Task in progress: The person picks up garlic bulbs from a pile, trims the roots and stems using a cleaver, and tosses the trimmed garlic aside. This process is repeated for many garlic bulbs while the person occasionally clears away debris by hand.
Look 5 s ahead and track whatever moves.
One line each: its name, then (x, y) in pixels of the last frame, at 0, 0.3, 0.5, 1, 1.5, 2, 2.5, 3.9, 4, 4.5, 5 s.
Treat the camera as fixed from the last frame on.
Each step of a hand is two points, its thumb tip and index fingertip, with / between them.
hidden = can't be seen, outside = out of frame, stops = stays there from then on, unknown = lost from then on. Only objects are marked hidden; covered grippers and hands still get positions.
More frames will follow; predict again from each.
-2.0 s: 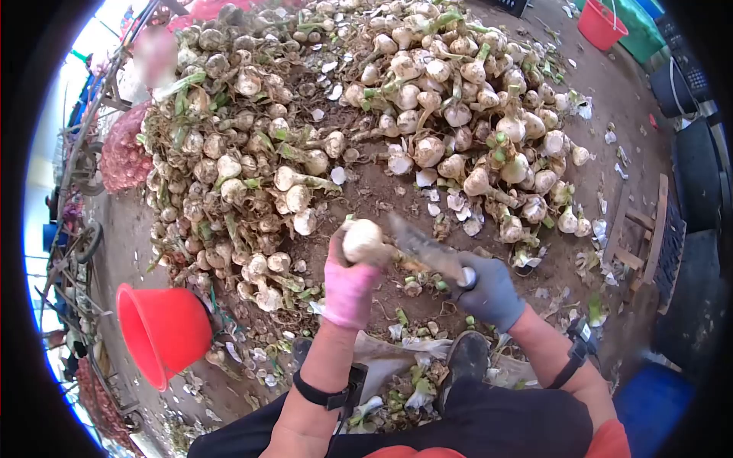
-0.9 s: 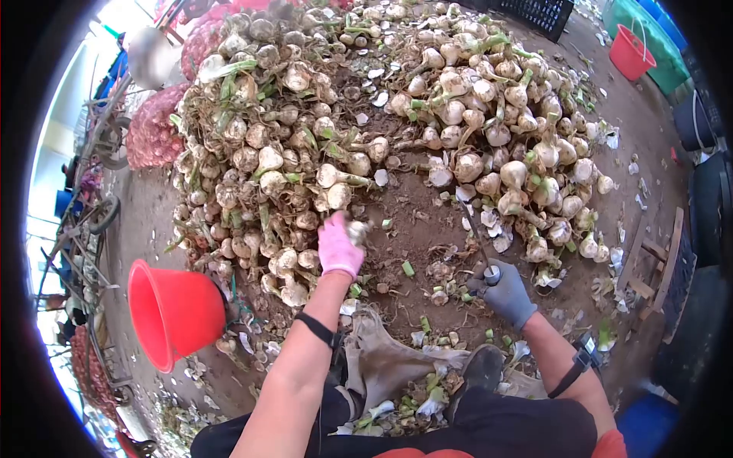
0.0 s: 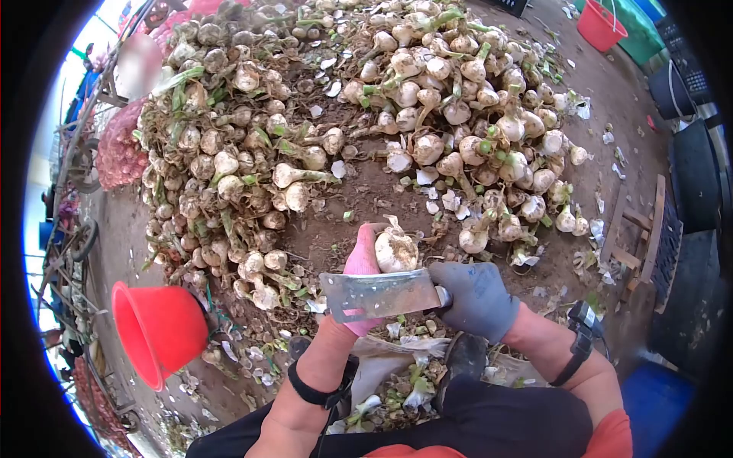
steel cleaver: (384, 294) (397, 290) (477, 194) (396, 270) (463, 220) (461, 247) (427, 252) (454, 200) (455, 205) (465, 248) (427, 235)
garlic bulb with stem: (396, 251) (399, 260) (399, 269) (355, 244) (452, 134) (518, 149) stops
garlic bulb with stem: (297, 196) (297, 196) (297, 196) (297, 196) (297, 196) (346, 226) (365, 254) (408, 266) (395, 214) (465, 105) hidden
garlic bulb with long stem: (284, 175) (284, 175) (284, 175) (284, 175) (284, 175) (284, 175) (284, 175) (284, 175) (284, 175) (299, 195) (367, 250)
left hand: (420, 271)/(392, 229) (426, 295)/(402, 246) (433, 287)/(406, 250) (375, 241)/(386, 232) (383, 184)/(356, 140) (343, 236)/(335, 218) (380, 261)/(363, 226) (437, 291)/(420, 245) (427, 236)/(394, 196) (316, 198)/(315, 182) (389, 258)/(378, 239)
right hand: (433, 307)/(433, 283) (437, 280)/(439, 266) (490, 232)/(493, 220) (430, 295)/(430, 272) (452, 255)/(458, 248) (441, 267)/(449, 262) (439, 276)/(439, 256) (476, 238)/(477, 222) (460, 253)/(463, 243) (446, 267)/(452, 263) (445, 259)/(447, 248)

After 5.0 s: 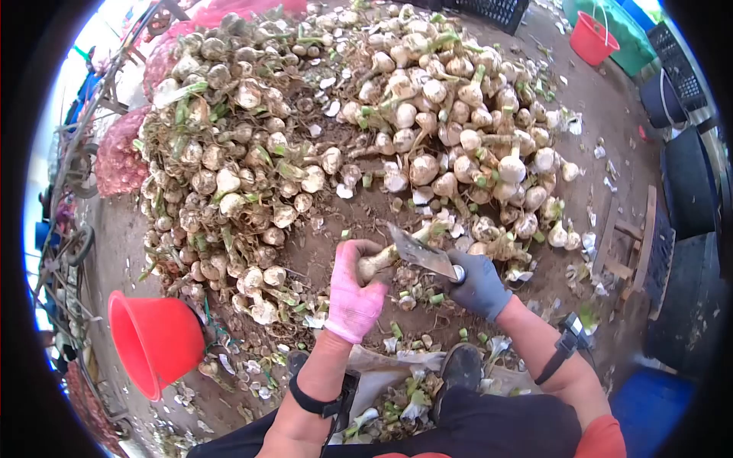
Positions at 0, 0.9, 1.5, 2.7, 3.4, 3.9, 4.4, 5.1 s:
steel cleaver: (423, 253) (418, 255) (444, 232) (326, 256) (335, 307) (345, 292) (427, 277) (360, 260)
garlic bulb with long stem: (366, 268) (372, 246) (404, 295) hidden hidden hidden hidden hidden
dirt-speckled garlic bulb: hidden hidden hidden (316, 232) (320, 291) (293, 259) (287, 250) hidden
garlic bulb with long stem: hidden hidden hidden hidden (301, 233) (301, 233) (301, 233) (314, 260)
left hand: (387, 275)/(377, 258) (392, 267)/(371, 230) (428, 309)/(416, 277) (329, 269)/(324, 220) (329, 338)/(334, 293) (310, 271)/(300, 242) (302, 254)/(314, 241) (317, 275)/(315, 249)
right hand: (440, 276)/(442, 265) (440, 294)/(443, 285) (463, 268)/(465, 261) (359, 289)/(358, 266) (357, 308)/(361, 296) (360, 316)/(365, 300) (407, 287)/(413, 284) (359, 299)/(368, 288)

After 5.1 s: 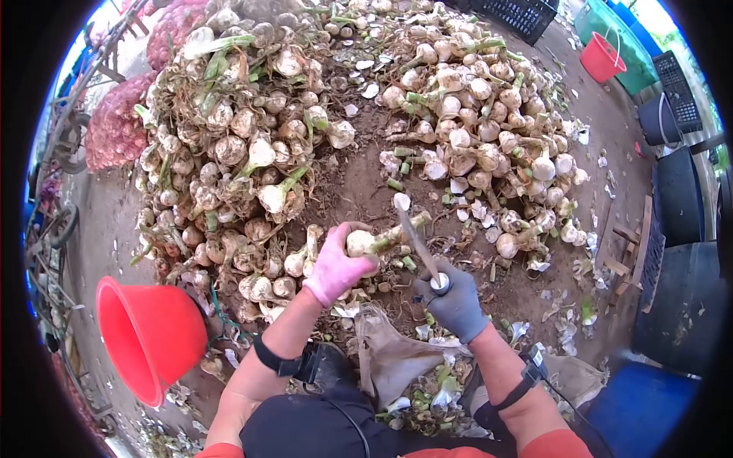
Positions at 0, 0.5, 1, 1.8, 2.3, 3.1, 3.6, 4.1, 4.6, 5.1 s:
steel cleaver: (418, 243) (440, 270) (377, 264) (456, 250) (430, 239) (371, 297) (431, 238) (423, 229) (435, 231) (399, 239)
garlic bulb with long stem: (361, 243) (358, 244) (378, 241) (451, 166) hidden hidden hidden hidden hidden hidden
large dirty garlic bulb: hidden hidden hidden hidden (364, 250) (375, 264) (377, 233) (343, 240) (508, 199) hidden
garlic bulb with thick stem: (312, 267) (312, 267) (312, 267) (312, 267) (312, 267) (312, 267) (312, 267) (312, 267) (299, 258) (336, 257)
left hand: (369, 259)/(363, 232) (379, 263)/(359, 218) (398, 274)/(384, 218) (430, 241)/(408, 169) (366, 272)/(362, 232) (395, 297)/(380, 244) (401, 264)/(380, 212) (355, 247)/(368, 239) (331, 256)/(305, 221) (344, 267)/(334, 252)
right hand: (418, 283)/(424, 272) (418, 290)/(425, 289) (410, 292)/(413, 275) (436, 284)/(440, 281) (432, 284)/(438, 278) (403, 299)/(414, 288) (431, 283)/(436, 274) (425, 276)/(430, 264) (418, 278)/(423, 276) (403, 288)/(410, 283)

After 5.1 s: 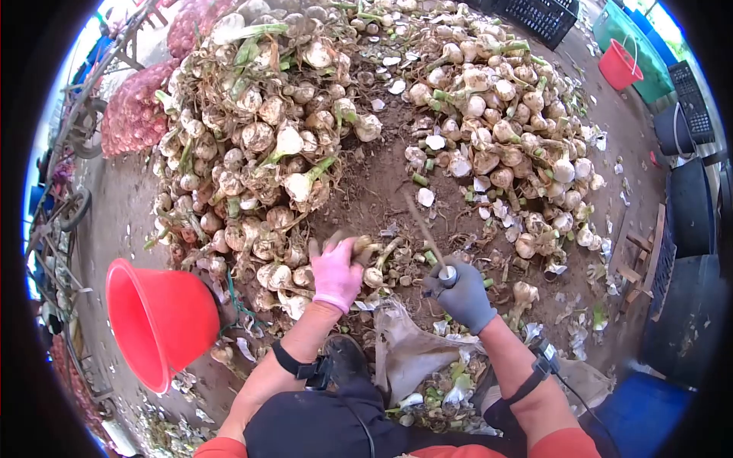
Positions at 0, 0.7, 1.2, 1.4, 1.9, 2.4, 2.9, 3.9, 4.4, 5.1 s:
steel cleaver: (425, 232) (441, 232) (397, 255) (382, 263) (404, 286) (471, 231) (425, 239) (426, 238) (392, 278) (483, 238)
garlic bulb with thick stem: (360, 248) (393, 223) (394, 232) (396, 235) (405, 259) (512, 134) hidden hidden hidden hidden
garlic bulb with pale stem: (332, 252) (338, 221) (339, 223) (339, 223) (339, 223) (339, 223) (377, 246) (396, 234) (409, 248) (506, 114)
left hand: (367, 259)/(358, 243) (389, 238)/(384, 227) (409, 269)/(395, 222) (413, 270)/(397, 217) (425, 293)/(414, 250) (428, 216)/(404, 157) (388, 255)/(379, 235) (410, 249)/(403, 214) (430, 280)/(408, 236) (422, 235)/(401, 184)
right hand: (426, 281)/(434, 277) (440, 278)/(445, 268) (442, 290)/(438, 271) (436, 295)/(434, 276) (434, 283)/(442, 275) (460, 276)/(461, 270) (432, 277)/(439, 269) (441, 282)/(446, 270) (425, 299)/(425, 280) (467, 271)/(470, 268)

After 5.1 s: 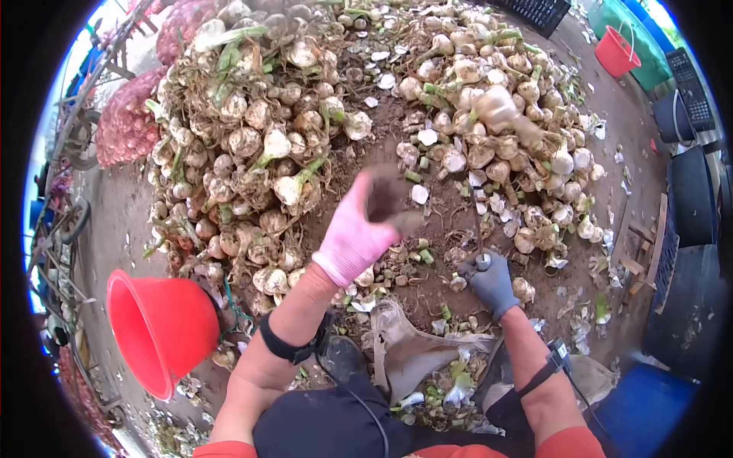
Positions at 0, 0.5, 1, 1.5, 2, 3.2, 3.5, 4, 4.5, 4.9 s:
steel cleaver: (479, 235) (418, 253) (424, 247) (410, 256) (382, 293) (403, 243) (433, 233) (395, 260) (372, 285) (467, 241)
small garlic bulb: (364, 276) (384, 265) (380, 254) (383, 259) (392, 260) hidden hidden hidden hidden hidden
garlic bulb with green stem: (289, 189) (289, 189) (289, 189) (289, 189) (289, 189) (360, 260) (355, 252) (374, 237) (380, 254) (442, 186)
left hand: (412, 237)/(390, 184) (394, 271)/(386, 251) (386, 266)/(386, 233) (416, 272)/(399, 234) (416, 287)/(397, 247) (381, 271)/(371, 242) (371, 266)/(366, 231) (400, 263)/(383, 221) (417, 291)/(390, 244) (430, 235)/(400, 177)
right hand: (464, 269)/(467, 266) (436, 287)/(439, 273) (444, 286)/(448, 276) (435, 295)/(438, 280) (423, 301)/(424, 282) (420, 283)/(426, 268) (438, 280)/(444, 272) (428, 290)/(428, 276) (411, 286)/(417, 276) (453, 265)/(458, 260)

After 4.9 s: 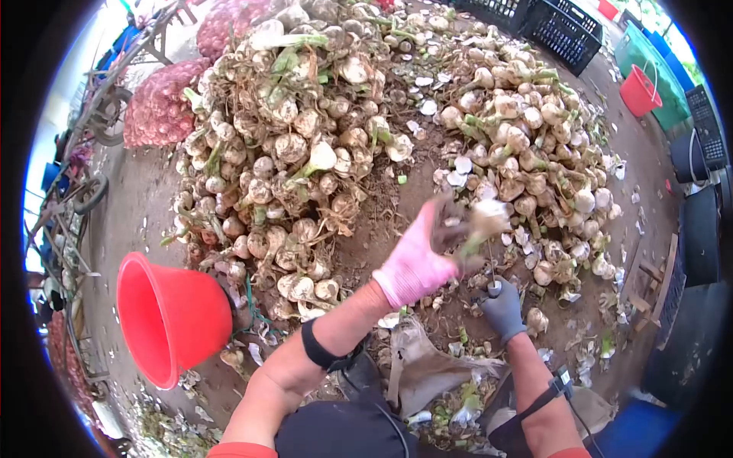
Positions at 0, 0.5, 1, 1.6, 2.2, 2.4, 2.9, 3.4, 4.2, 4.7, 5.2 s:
steel cleaver: (493, 269) (465, 257) (481, 285) (472, 259) (413, 294) (405, 307) (504, 238) (475, 279) (401, 301) (480, 250) (425, 285)
large garlic bulb with loose skin: hidden (337, 211) (388, 259) (389, 265) (427, 265) (426, 273) (437, 311) (508, 216) stops
garlic bulb with dry stem: hidden hidden (351, 236) (351, 236) (351, 236) (351, 236) (351, 236) (345, 237) (423, 274) (418, 276) (404, 274)
left hand: (472, 260)/(447, 203) (346, 229)/(347, 207) (374, 264)/(385, 236) (405, 283)/(402, 254) (439, 299)/(421, 242) (444, 303)/(426, 251) (459, 319)/(448, 277) (367, 248)/(343, 222) (441, 307)/(426, 254) (443, 303)/(423, 258) (394, 258)/(412, 255)
right hand: (477, 290)/(483, 286) (455, 301)/(462, 297) (459, 301)/(465, 295) (467, 302)/(472, 295) (457, 323)/(458, 302) (453, 328)/(454, 312) (492, 274)/(496, 272) (459, 306)/(461, 303) (446, 324)/(448, 311) (480, 284)/(486, 269) (444, 314)/(449, 298)

